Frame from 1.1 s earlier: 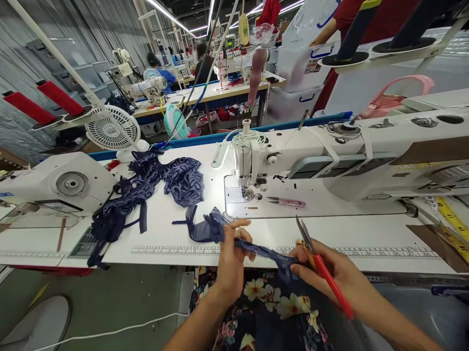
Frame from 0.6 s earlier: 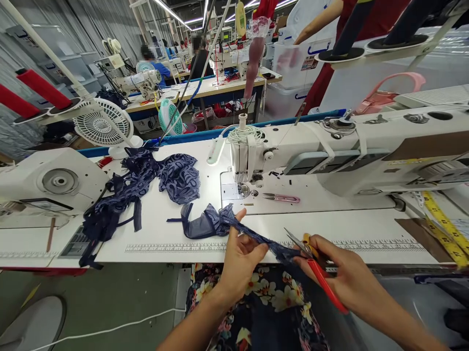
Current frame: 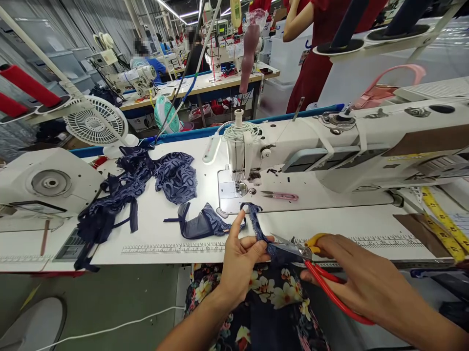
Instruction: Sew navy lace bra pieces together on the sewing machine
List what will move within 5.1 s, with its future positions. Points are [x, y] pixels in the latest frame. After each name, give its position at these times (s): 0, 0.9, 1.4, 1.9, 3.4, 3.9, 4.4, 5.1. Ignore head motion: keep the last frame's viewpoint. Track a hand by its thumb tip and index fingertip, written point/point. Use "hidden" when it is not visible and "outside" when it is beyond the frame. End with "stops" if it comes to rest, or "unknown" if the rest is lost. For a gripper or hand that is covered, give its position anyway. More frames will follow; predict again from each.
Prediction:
red and yellow handled scissors: [314, 259] [347, 220] [362, 212] stops
navy lace bra band with side wings: [252, 216] [249, 219] [251, 210] [254, 228] [253, 207] [263, 201] stops
navy lace bra with straps: hidden hidden hidden hidden outside hidden hidden [283, 297]
left hand: [268, 239]/[240, 213] [264, 238]/[253, 228] [272, 230]/[269, 231] [216, 226]/[220, 213] [215, 222]/[212, 200] unknown
right hand: [307, 268]/[316, 252] [335, 225]/[361, 234] unknown

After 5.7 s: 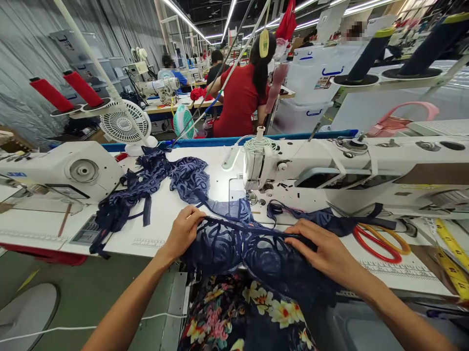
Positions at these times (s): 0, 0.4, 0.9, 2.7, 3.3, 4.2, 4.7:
navy lace bra band with side wings: [273, 211] [273, 211] [273, 211] [265, 225] [244, 207] [268, 210] [268, 210]
pair of navy lace bra cups: [189, 179] [189, 179] [189, 179] [189, 179] [193, 179] [199, 198] [225, 228]
navy lace bra with straps: [248, 253] [248, 248] [252, 250] hidden [255, 143] stops
left hand: [200, 217]/[207, 216] [200, 215]/[206, 216] [206, 218]/[208, 222] [217, 214]/[221, 211] [175, 158]/[178, 156] [161, 160]/[173, 155] [163, 217]/[170, 211]
right hand: [290, 238]/[286, 236] [291, 237]/[288, 237] [300, 243]/[297, 236] [281, 239]/[267, 237] [245, 224]/[234, 222] [218, 207]/[205, 213] [248, 227]/[249, 213]

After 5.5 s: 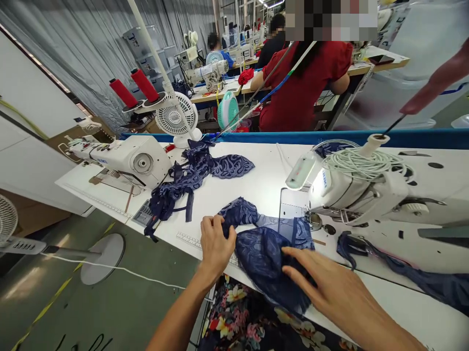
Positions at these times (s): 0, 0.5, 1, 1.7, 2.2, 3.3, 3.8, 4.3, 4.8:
navy lace bra band with side wings: [346, 248] [346, 248] [346, 248] [379, 252] [357, 252] [320, 274] [322, 260] [324, 259] [327, 265]
pair of navy lace bra cups: [258, 249] [250, 240] [236, 234] [253, 239] [253, 246] [252, 240] [251, 229] stops
left hand: [228, 227]/[224, 220] [235, 249]/[221, 235] [210, 220]/[224, 201] [303, 221]/[295, 225] [301, 231]/[299, 231] [302, 245]/[310, 240] [305, 232]/[309, 228] [302, 229]/[305, 229] [303, 232]/[308, 231]
right hand: [291, 263]/[284, 250] [247, 199]/[247, 202] [295, 237]/[294, 243] [321, 243]/[308, 242] [315, 260]/[306, 256] [331, 245]/[312, 236] [338, 240]/[327, 238] [340, 240]/[331, 236] [363, 236]/[348, 230]

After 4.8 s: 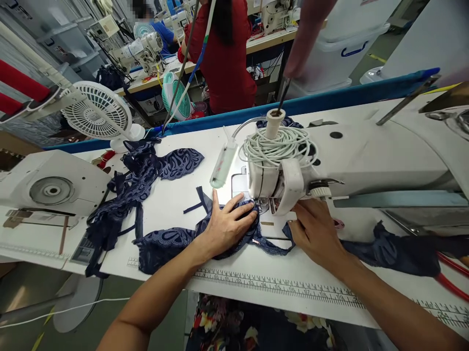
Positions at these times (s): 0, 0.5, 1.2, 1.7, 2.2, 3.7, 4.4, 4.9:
navy lace bra band with side wings: [273, 248] [271, 244] [264, 246] [262, 239] [258, 227] [271, 247] [267, 246] [260, 234]
pair of navy lace bra cups: [196, 239] [196, 238] [197, 237] [199, 234] [201, 226] [201, 222] [209, 221] [210, 215]
left hand: [249, 221]/[256, 217] [247, 217]/[254, 213] [249, 228]/[249, 224] [252, 234]/[258, 233] [249, 220]/[256, 220] [239, 222]/[251, 217] [248, 221]/[253, 220] [234, 221]/[242, 220]
right hand: [296, 211]/[283, 210] [278, 225]/[272, 223] [272, 260]/[261, 250] [272, 263]/[261, 250] [268, 250]/[260, 233] [313, 285]/[277, 267] [287, 239]/[259, 233] [290, 245]/[258, 238]

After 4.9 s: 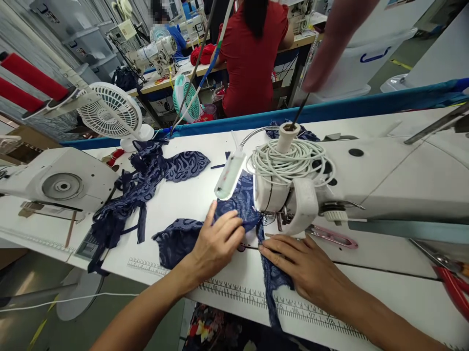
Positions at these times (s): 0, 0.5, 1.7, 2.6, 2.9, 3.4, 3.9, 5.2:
navy lace bra band with side wings: [264, 249] [266, 258] [265, 260] [259, 251] [252, 256] [250, 259] [244, 277] [235, 287]
pair of navy lace bra cups: [213, 222] [216, 223] [218, 222] [218, 208] [221, 210] stops
left hand: [237, 231]/[245, 231] [251, 238]/[257, 240] [252, 238]/[262, 240] [251, 225]/[255, 226] [246, 229]/[254, 231] [255, 233]/[263, 231] [243, 229]/[254, 229] [248, 230]/[258, 224]
right hand: [295, 262]/[262, 251] [288, 267]/[260, 257] [292, 268]/[262, 257] [297, 251]/[262, 236] [295, 258]/[259, 245] [294, 259]/[262, 248] [290, 253]/[262, 239] [285, 248]/[269, 230]

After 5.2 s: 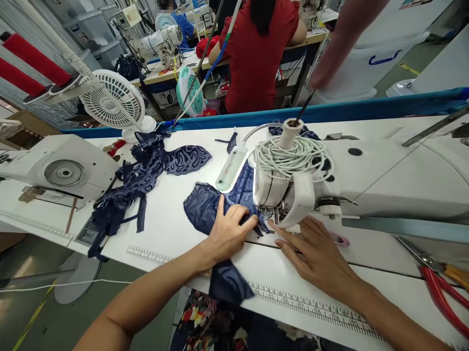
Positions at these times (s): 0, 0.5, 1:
navy lace bra band with side wings: [230, 276] [227, 286] [222, 276]
right hand: [280, 241]/[265, 224] [269, 240]/[259, 231] [269, 242]/[261, 235]

